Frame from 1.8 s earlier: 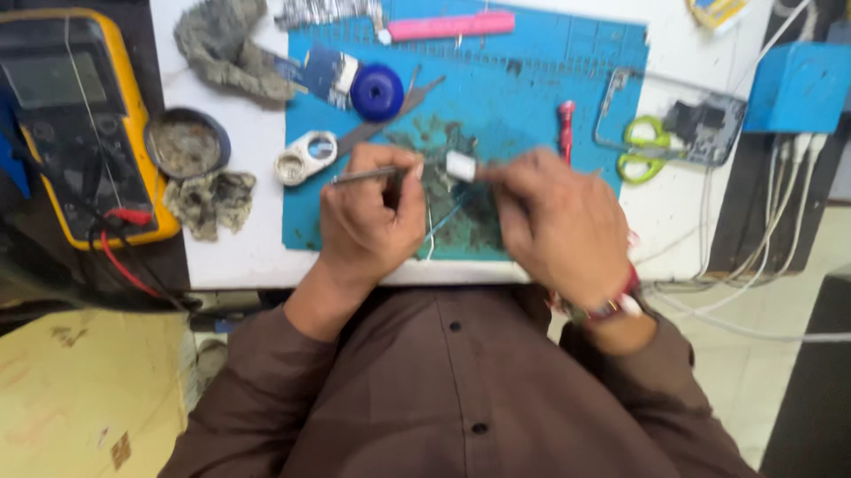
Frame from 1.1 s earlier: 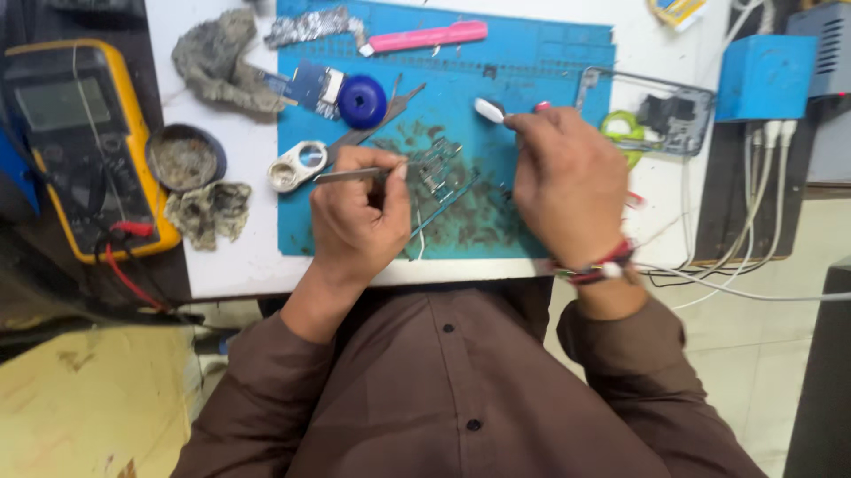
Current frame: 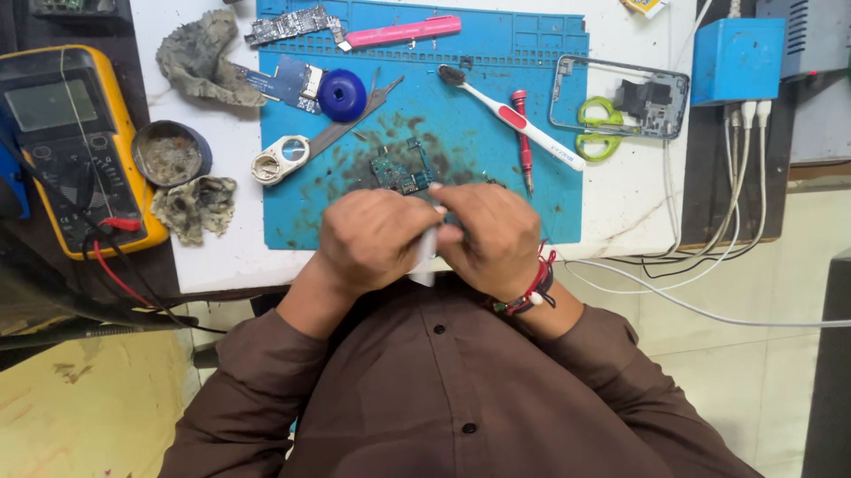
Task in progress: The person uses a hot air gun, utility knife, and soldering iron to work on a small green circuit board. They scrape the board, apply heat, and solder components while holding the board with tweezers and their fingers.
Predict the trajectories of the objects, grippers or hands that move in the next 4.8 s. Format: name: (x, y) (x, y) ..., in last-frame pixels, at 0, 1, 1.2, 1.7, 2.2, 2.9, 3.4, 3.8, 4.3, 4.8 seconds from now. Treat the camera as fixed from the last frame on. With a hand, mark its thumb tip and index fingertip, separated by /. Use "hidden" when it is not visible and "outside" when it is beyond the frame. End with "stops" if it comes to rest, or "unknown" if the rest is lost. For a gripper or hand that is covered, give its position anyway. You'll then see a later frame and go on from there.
metal tweezers: (427, 246) (490, 212) (479, 219) (473, 218) (479, 222) (454, 221) stops
small green circuit board: (402, 169) (401, 177) (397, 176) (398, 177) (399, 181) (394, 182) stops
left hand: (454, 227)/(432, 213) (402, 199)/(377, 144) (404, 197)/(372, 143) (402, 205)/(374, 179) stops
right hand: (428, 219)/(434, 188) (459, 200)/(470, 178) (440, 201)/(447, 181) (436, 202)/(441, 186) (445, 199)/(450, 185) (416, 202)/(421, 186) stops

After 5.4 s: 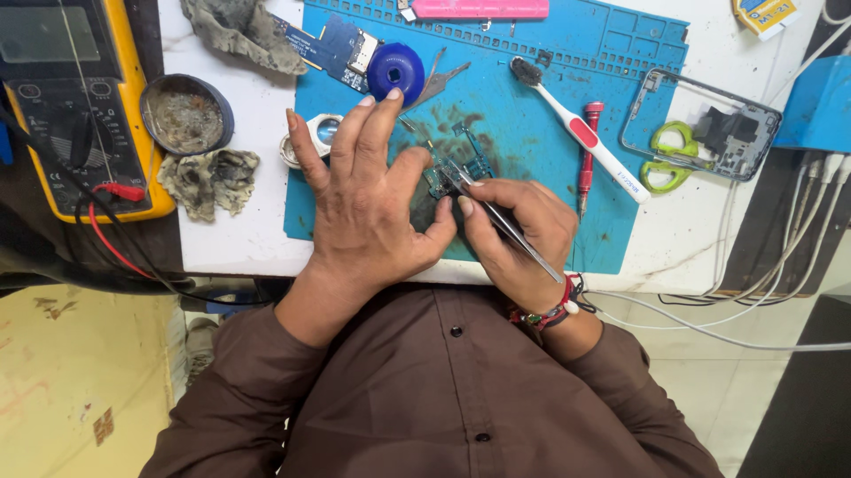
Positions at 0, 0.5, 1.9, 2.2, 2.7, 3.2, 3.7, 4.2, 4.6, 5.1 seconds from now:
metal tweezers: (505, 224) (520, 218) (597, 154) (668, 28) (644, 40) (619, 53) stops
pink utility knife: (480, 8) (480, 8) (480, 8) (480, 8) outside (473, 223) (518, 285) (561, 287) (544, 265) (522, 273)
left hand: (446, 200)/(418, 170) (454, 197)/(432, 165) (455, 204)/(415, 154) (475, 199)/(437, 140) (454, 195)/(427, 151) (420, 208)/(422, 197) (445, 248)/(444, 237) (314, 202)/(349, 215) (125, 200)/(140, 180) (104, 146)/outside
right hand: (469, 202)/(478, 190) (477, 196)/(492, 184) (552, 143)/(631, 81) (534, 91)/(562, 27) (555, 4)/outside (523, 240)/(523, 221) (489, 283)/(494, 257) (553, 285)/(554, 256) (527, 252)/(537, 229) (496, 257)/(510, 242)

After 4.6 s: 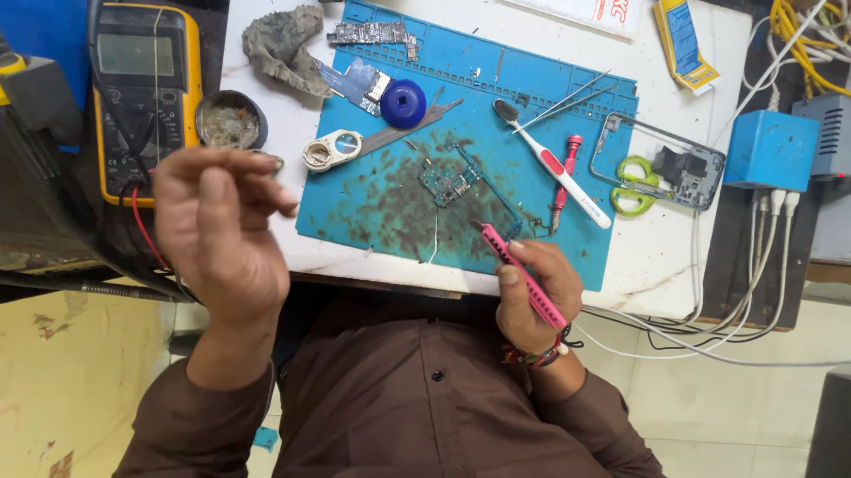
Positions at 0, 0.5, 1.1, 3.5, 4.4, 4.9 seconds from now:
pink utility knife: (524, 276) (506, 285) (498, 282) (494, 292) (385, 286) (532, 266)
black and yellow hot air gun: (20, 86) (20, 86) (24, 74) (99, 183) (377, 280) (395, 90)
left hand: (206, 180)/(217, 170) (192, 152)/(120, 112) outside/(114, 1) (169, 253)/(129, 230) (348, 350)/(322, 265) (353, 55)/(354, 50)
right hand: (509, 264)/(516, 246) (484, 271)/(495, 256) (476, 267)/(487, 255) (453, 295)/(473, 277) (380, 310)/(373, 292) (528, 263)/(530, 243)

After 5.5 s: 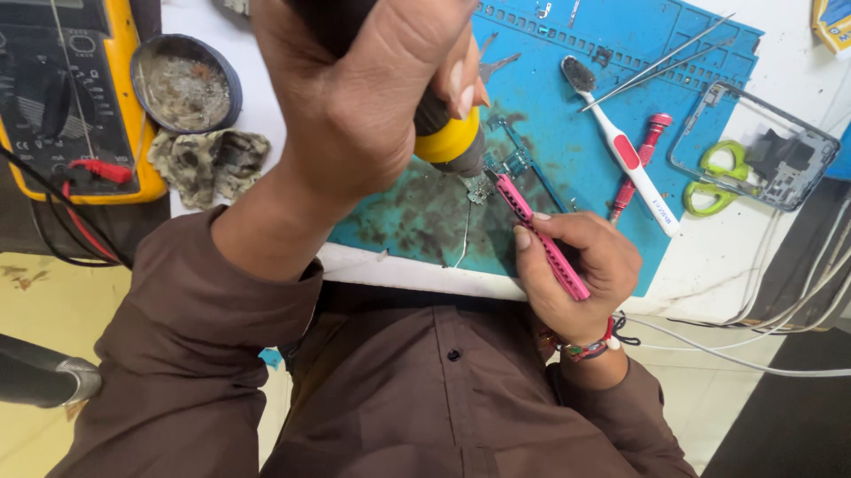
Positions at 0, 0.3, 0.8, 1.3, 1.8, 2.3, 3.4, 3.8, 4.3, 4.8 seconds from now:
left hand: outside/(453, 43) outside/(428, 71) (449, 1)/(446, 89) (454, 6)/(458, 80) (455, 12)/(463, 71) (452, 10)/(456, 74) outside/(450, 73) outside/(446, 73) outside/(450, 67) (453, 2)/(461, 59)
right hand: (523, 228)/(540, 223) (520, 232)/(533, 227) stops

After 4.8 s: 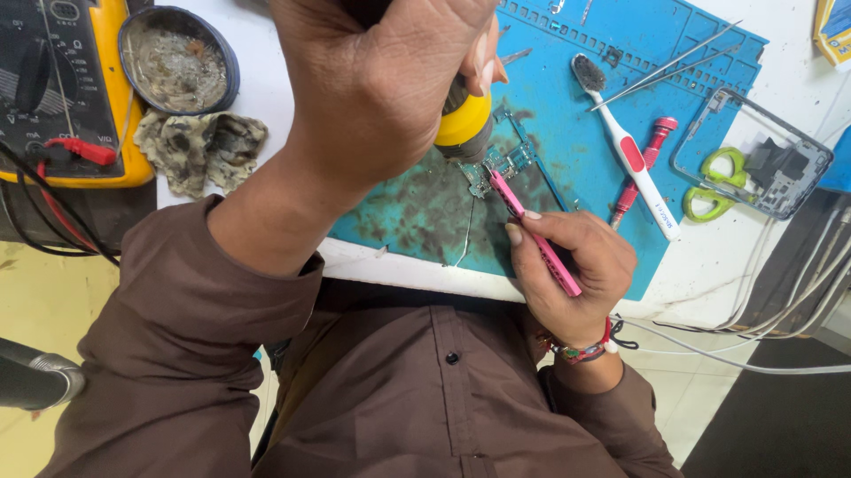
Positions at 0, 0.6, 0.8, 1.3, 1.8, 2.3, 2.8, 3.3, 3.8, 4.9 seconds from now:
left hand: outside/(488, 42) outside/(487, 46) outside/(490, 38) outside/(478, 49) outside/(480, 50) outside/(476, 52) outside/(479, 47) outside/(477, 46) outside/(472, 49) outside/(469, 42)

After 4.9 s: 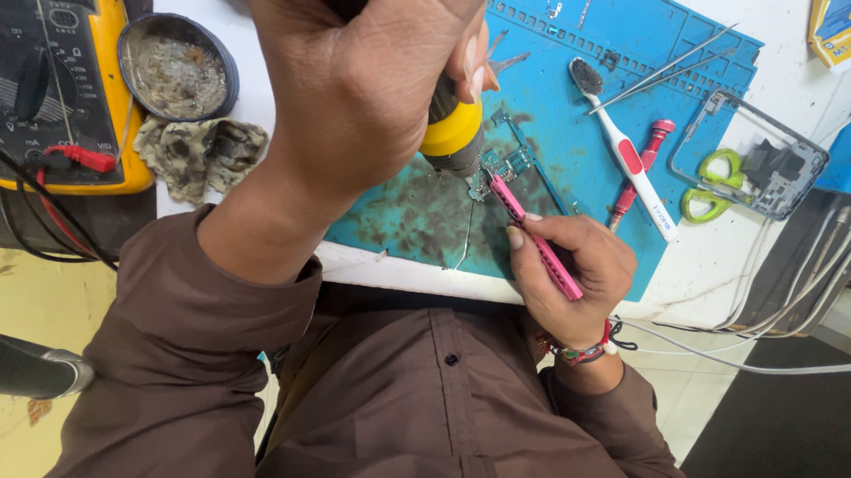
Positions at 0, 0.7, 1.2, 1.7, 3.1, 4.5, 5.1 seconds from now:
pink utility knife: hidden (534, 237) (558, 229) (560, 227) (570, 219) (555, 256) (551, 257)
black and yellow hot air gun: (440, 106) (440, 103) (376, 111) hidden hidden hidden hidden
left hand: outside/(468, 53) outside/(467, 44) outside/(317, 53) outside (466, 186)/(488, 95) (457, 212)/(456, 205) (449, 209)/(455, 200)

